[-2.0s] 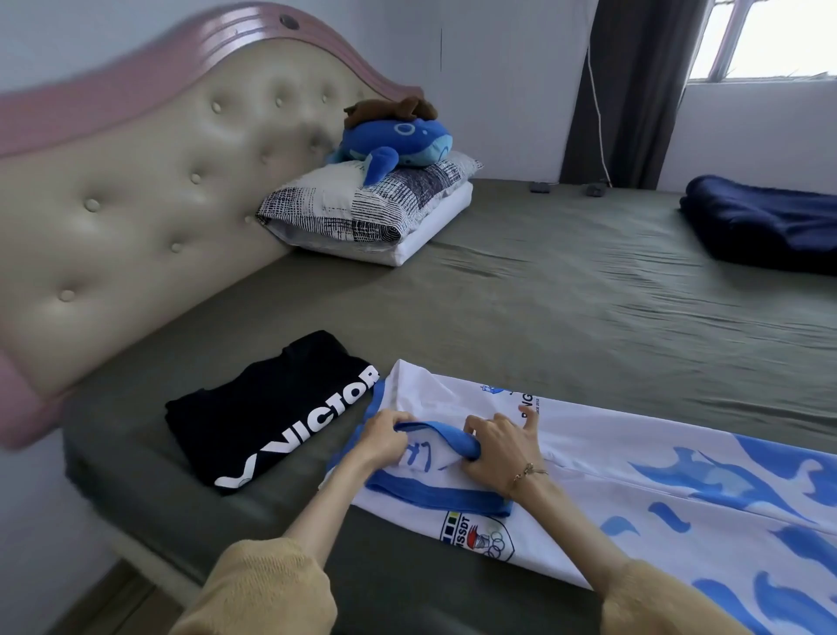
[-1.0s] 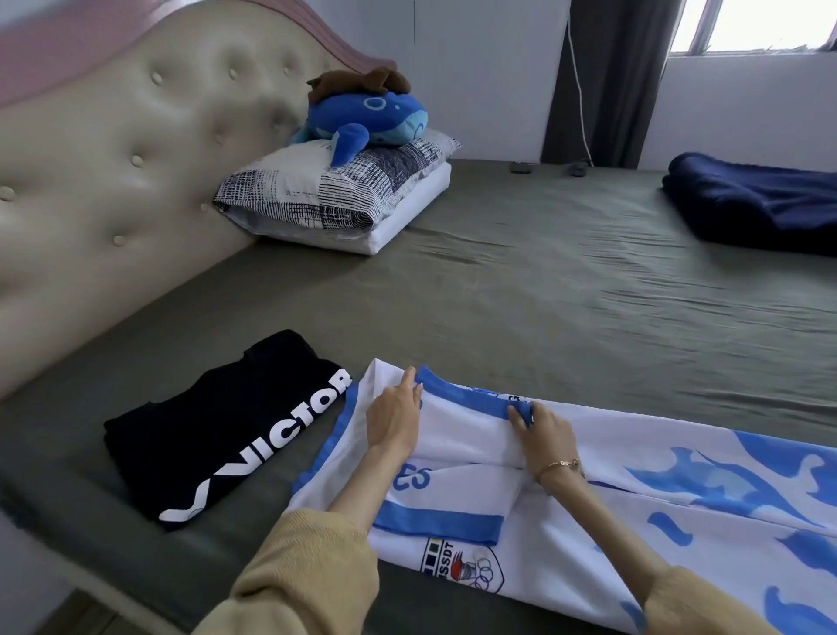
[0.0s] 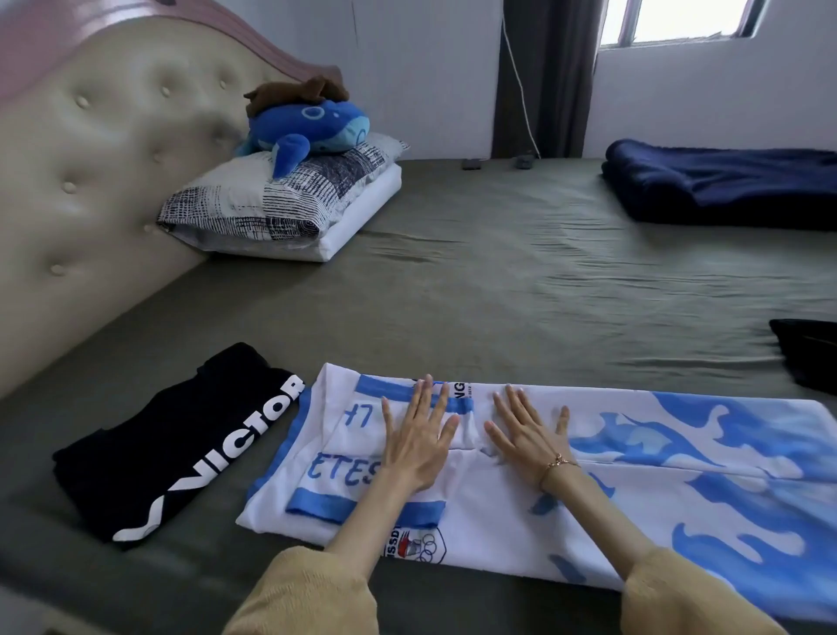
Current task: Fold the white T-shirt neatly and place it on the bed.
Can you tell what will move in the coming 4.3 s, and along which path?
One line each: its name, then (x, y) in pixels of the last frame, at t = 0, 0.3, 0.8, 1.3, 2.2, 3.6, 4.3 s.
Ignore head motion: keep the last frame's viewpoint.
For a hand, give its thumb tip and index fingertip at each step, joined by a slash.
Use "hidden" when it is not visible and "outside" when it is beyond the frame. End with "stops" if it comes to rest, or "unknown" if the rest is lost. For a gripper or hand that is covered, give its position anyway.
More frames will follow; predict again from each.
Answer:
white T-shirt with blue pattern: (536, 478) (565, 481) (556, 478) (549, 478) (451, 465) (420, 468) (530, 490)
right hand: (489, 421)/(496, 383) (624, 439)/(633, 404) (823, 479)/outside (769, 443)/(777, 447) (381, 402)/(395, 401) (506, 433)/(542, 426) (647, 459)/(664, 471)

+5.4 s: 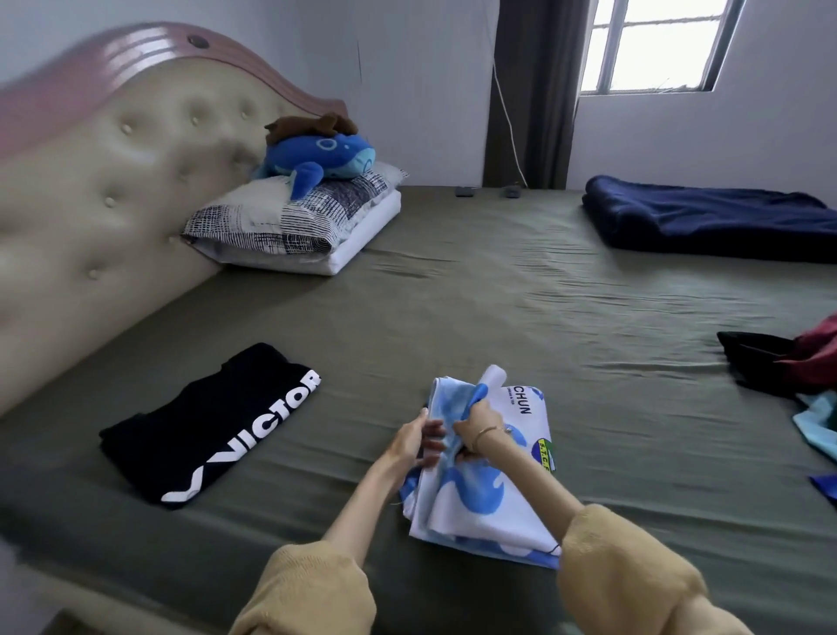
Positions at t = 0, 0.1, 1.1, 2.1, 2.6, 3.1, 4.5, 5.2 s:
white T-shirt with blue pattern: (487, 469) (484, 468) (484, 457) (494, 448) (494, 452) (490, 455) (451, 458) (399, 455)
left hand: (427, 406)/(447, 425) (425, 407)/(448, 423) (448, 404)/(448, 411) (420, 461)/(439, 466) (447, 405)/(441, 417) (449, 363)/(457, 364) (390, 459)/(385, 464) (304, 481)/(310, 485)
right hand: (457, 419)/(466, 416) (444, 426)/(458, 418) (520, 397)/(521, 403) (582, 479)/(570, 480) (537, 445)/(562, 456) (537, 408)/(553, 421) (500, 422)/(495, 434) (428, 393)/(450, 407)

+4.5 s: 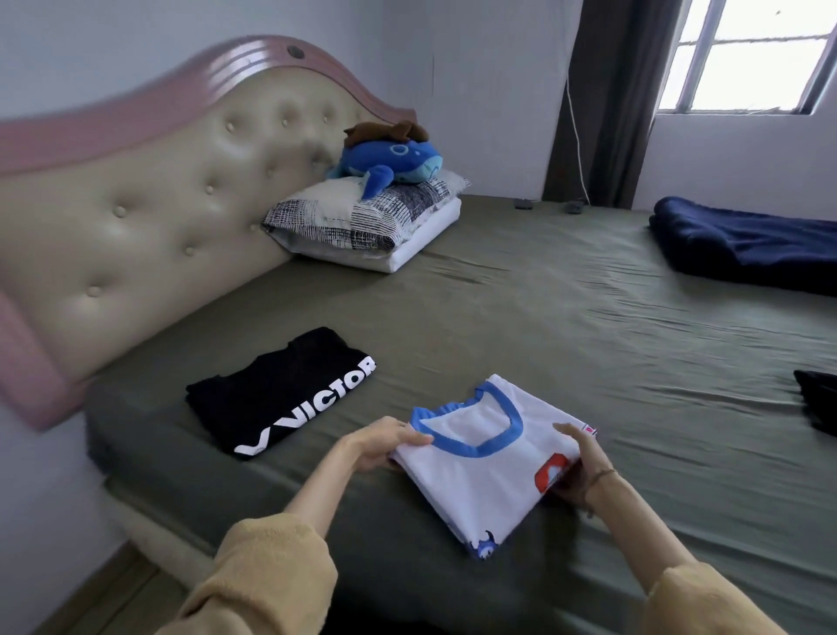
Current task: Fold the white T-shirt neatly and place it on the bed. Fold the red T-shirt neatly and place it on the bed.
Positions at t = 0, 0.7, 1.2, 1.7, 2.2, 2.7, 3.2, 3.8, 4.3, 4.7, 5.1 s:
white T-shirt with blue pattern: (492, 458) (441, 450) (403, 403) (297, 386) (309, 397) (284, 376) (258, 385) (265, 354) stops
black VICTOR T-shirt: (280, 390) (280, 390) (280, 390) (280, 390) (290, 437) (280, 421) (270, 426) (219, 420) stops
left hand: (438, 446)/(431, 450) (355, 456)/(358, 461) (291, 383)/(292, 394) (187, 385)/(185, 399) (215, 386)/(196, 412) (189, 372)/(182, 395) (169, 383)/(159, 404) (279, 353)/(234, 353) (604, 385)/(579, 382) outside outside
right hand: (547, 428)/(540, 439) (476, 391)/(496, 409) (438, 339)/(447, 349) (326, 317)/(331, 329) (326, 341)/(360, 350) (292, 310)/(316, 318) (282, 319)/(295, 324) (387, 341)/(388, 338) (695, 414)/(693, 406) outside outside

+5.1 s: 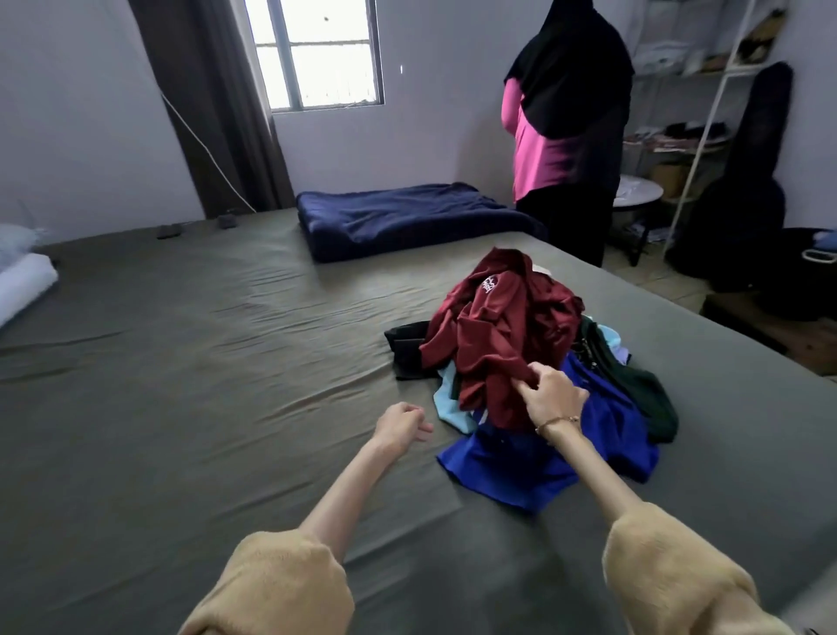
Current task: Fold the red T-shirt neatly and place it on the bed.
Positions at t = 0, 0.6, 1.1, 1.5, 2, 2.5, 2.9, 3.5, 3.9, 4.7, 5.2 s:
dark red T-shirt: (504, 327) (427, 372) (262, 478) (256, 493) (245, 500) (244, 459) (172, 478) (180, 505) (130, 525) (190, 488) (177, 475)
left hand: (418, 415)/(425, 413) (291, 412)/(292, 412) outside (119, 528)/(116, 502) (240, 434)/(207, 371) (176, 322)/(166, 331) outside outside (66, 556)/(88, 553) (118, 533)/(127, 509) (13, 453)/(9, 441)
right hand: (515, 372)/(521, 371) (436, 413)/(438, 397) (372, 429)/(398, 403) (328, 415)/(348, 404) (237, 406)/(247, 397) (228, 465)/(242, 440) (175, 383)/(177, 373) outside/(61, 614) (122, 547)/(104, 547) (276, 473)/(279, 456) (281, 371)/(272, 367)

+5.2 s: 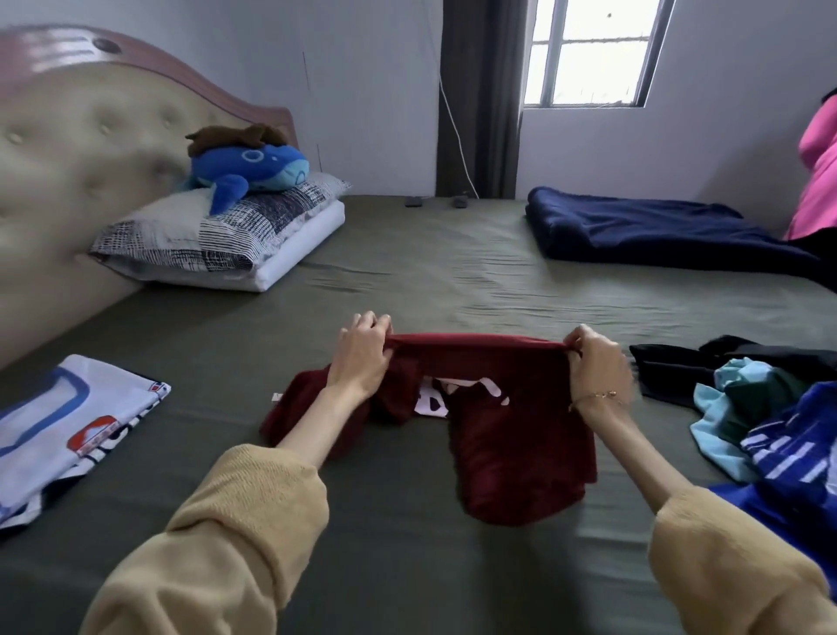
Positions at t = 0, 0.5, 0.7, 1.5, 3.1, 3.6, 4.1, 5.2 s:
dark red T-shirt: (471, 399) (437, 405) (429, 416) (423, 411) (425, 381) (443, 367) (444, 301) (448, 352)
left hand: (389, 339)/(387, 330) (311, 402)/(326, 394) (350, 451)/(325, 449) (252, 457)/(246, 443) (282, 311)/(291, 299) (272, 225)/(272, 238) (342, 162)/(347, 157) (314, 379)/(324, 385)
right hand: (580, 348)/(571, 341) (537, 390)/(535, 380) (510, 403)/(518, 396) (536, 427)/(537, 421) (516, 310)/(509, 299) (561, 231)/(563, 236) (563, 124)/(565, 129) (583, 369)/(569, 370)

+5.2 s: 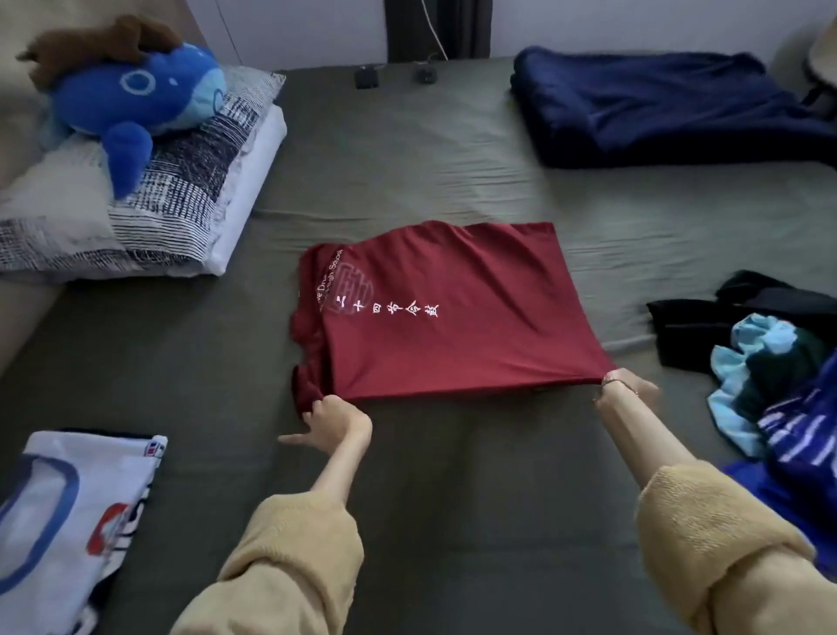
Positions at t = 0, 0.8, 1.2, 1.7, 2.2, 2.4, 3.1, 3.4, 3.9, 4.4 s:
dark red T-shirt: (451, 314) (464, 377) (463, 380) (462, 388) (454, 413) (454, 413) (470, 399) (459, 398) (446, 383) (431, 374)
left hand: (332, 423)/(342, 420) (342, 510)/(336, 511) (359, 503)/(364, 492) (369, 482)/(370, 468) (411, 358)/(412, 351) (422, 314)/(428, 309) (421, 268)/(425, 258) (363, 270)/(359, 260) (340, 273)/(339, 264) (323, 256)/(328, 252)
right hand: (622, 387)/(604, 383) (631, 540)/(649, 535) (645, 548)/(650, 534) (626, 509)/(642, 493) (558, 359)/(565, 348) (570, 302)/(571, 294) (573, 275)/(581, 262) (512, 273)/(511, 270) (388, 252)/(406, 271) (392, 240)/(394, 232)

